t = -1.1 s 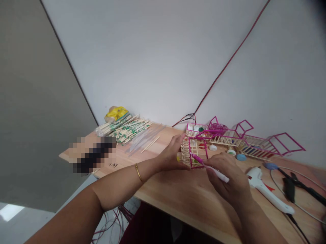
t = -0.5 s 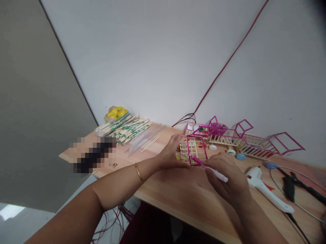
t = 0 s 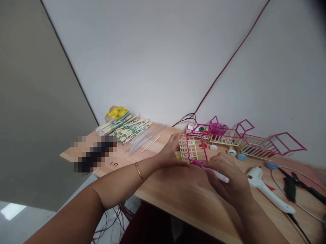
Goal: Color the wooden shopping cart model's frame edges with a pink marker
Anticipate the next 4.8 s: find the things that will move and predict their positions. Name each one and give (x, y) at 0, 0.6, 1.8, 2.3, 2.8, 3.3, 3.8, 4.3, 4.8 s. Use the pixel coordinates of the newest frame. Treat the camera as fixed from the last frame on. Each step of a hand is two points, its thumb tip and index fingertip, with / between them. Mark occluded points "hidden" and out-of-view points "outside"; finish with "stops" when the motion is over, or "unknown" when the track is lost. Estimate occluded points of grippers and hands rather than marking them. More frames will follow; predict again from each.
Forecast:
wooden shopping cart model with pink edges: (192, 147) (191, 146) (197, 154) (197, 153) (197, 154) (195, 150) (194, 148) (191, 144) (192, 144)
pink marker with white barrel: (210, 171) (212, 171) (213, 165) (213, 165) (212, 165) (211, 168) (209, 166) (211, 173) (214, 172)
left hand: (192, 170)/(185, 131) (192, 168)/(184, 131) (193, 173)/(190, 135) (194, 173)/(191, 135) (194, 174)/(191, 136) (193, 172)/(188, 133) (192, 171)/(186, 131) (190, 167)/(182, 129) (190, 167)/(182, 128)
right hand: (207, 168)/(203, 166) (208, 168)/(203, 167) (210, 164)/(205, 158) (210, 164)/(206, 160) (209, 165)/(205, 161) (208, 166)/(204, 165) (207, 167)/(203, 163) (208, 170)/(204, 169) (210, 169)/(205, 167)

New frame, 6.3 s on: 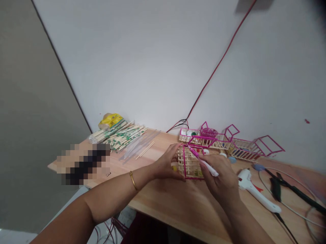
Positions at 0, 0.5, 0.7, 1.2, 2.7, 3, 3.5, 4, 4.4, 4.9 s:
wooden shopping cart model with pink edges: (191, 161) (190, 158) (190, 157) (190, 156) (186, 152) (185, 150) (182, 146) stops
pink marker with white barrel: (203, 161) (214, 159) (215, 159) (215, 158) (216, 162) (218, 166) (218, 168) (210, 172) (202, 175) (206, 172)
left hand: (186, 187)/(184, 143) (184, 183)/(182, 141) (183, 182)/(181, 141) (183, 182)/(181, 141) (181, 174)/(178, 138) (181, 172)/(176, 137) (179, 167)/(170, 135) (181, 167)/(170, 134) stops
right hand: (202, 164)/(198, 156) (210, 160)/(207, 154) (212, 160)/(209, 153) (212, 159)/(209, 154) (215, 161)/(211, 159) (217, 163)/(213, 164) (216, 166)/(212, 166) (206, 170)/(203, 170) (200, 170)/(195, 172) (204, 169)/(200, 169)

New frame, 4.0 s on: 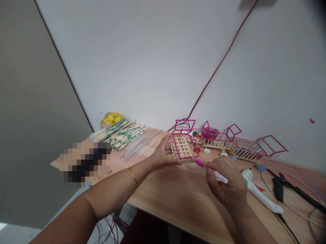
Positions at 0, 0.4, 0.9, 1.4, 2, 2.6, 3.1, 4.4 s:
wooden shopping cart model with pink edges: (184, 146) (185, 146) (184, 146) (182, 144) (188, 153) (191, 160) (192, 159) (189, 158)
pink marker with white barrel: (211, 171) (203, 174) (207, 171) (216, 166) (203, 167) (202, 165) (207, 163) (200, 166)
left hand: (181, 166)/(171, 133) (183, 167)/(173, 134) (182, 167)/(171, 134) (181, 165)/(170, 132) (185, 176)/(181, 138) (186, 182)/(184, 142) stops
right hand: (207, 169)/(204, 169) (201, 169)/(196, 171) (204, 168)/(201, 168) (214, 164)/(211, 164) (201, 168)/(196, 160) (200, 166)/(196, 159) (206, 166)/(202, 158) (198, 166)/(195, 162)

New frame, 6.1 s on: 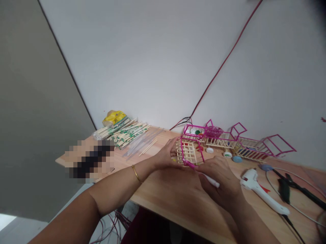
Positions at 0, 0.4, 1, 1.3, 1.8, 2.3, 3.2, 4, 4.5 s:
wooden shopping cart model with pink edges: (189, 150) (189, 152) (191, 157) (193, 160) (193, 160) (191, 155) stops
pink marker with white barrel: (202, 174) (201, 174) (203, 165) (205, 161) (206, 160) (214, 158) (209, 158) (217, 156) (215, 156)
left hand: (185, 173)/(181, 135) (185, 178)/(182, 137) (186, 182)/(185, 138) (187, 186)/(188, 141) (187, 185)/(187, 141) (186, 180)/(184, 138) (187, 181)/(184, 138) (186, 182)/(186, 141) (184, 180)/(187, 142)
right hand: (200, 171)/(195, 170) (199, 172)/(195, 171) (202, 167)/(197, 160) (204, 164)/(199, 156) (205, 161)/(201, 153) (211, 159)/(208, 152) (206, 159)/(204, 153) (213, 157)/(212, 152) (213, 156)/(211, 154)

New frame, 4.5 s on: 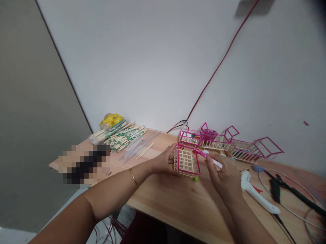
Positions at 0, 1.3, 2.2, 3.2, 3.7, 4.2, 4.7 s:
wooden shopping cart model with pink edges: (186, 159) (186, 158) (187, 159) (191, 167) stops
pink marker with white barrel: (210, 159) (212, 162) (211, 163) (203, 164) (205, 162) (203, 163) (202, 162)
left hand: (180, 182)/(183, 145) (180, 180)/(182, 143) (181, 181)/(182, 144) (183, 192)/(187, 147) stops
right hand: (207, 158)/(206, 156) (212, 160)/(210, 163) (208, 164)/(205, 162) (200, 164)/(198, 159) (203, 163)/(200, 158) (200, 163)/(197, 158) (200, 163)/(197, 158)

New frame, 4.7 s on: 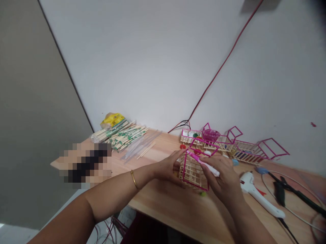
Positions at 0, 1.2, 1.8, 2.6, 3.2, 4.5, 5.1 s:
pink marker with white barrel: (205, 164) (207, 167) (205, 165) (204, 171) (205, 173) (205, 176) (204, 177)
right hand: (202, 165)/(200, 160) (203, 167)/(200, 162) (203, 166)/(199, 161) (202, 170)/(198, 167) (203, 172)/(198, 169) (202, 173)/(199, 173) (201, 174)/(198, 175)

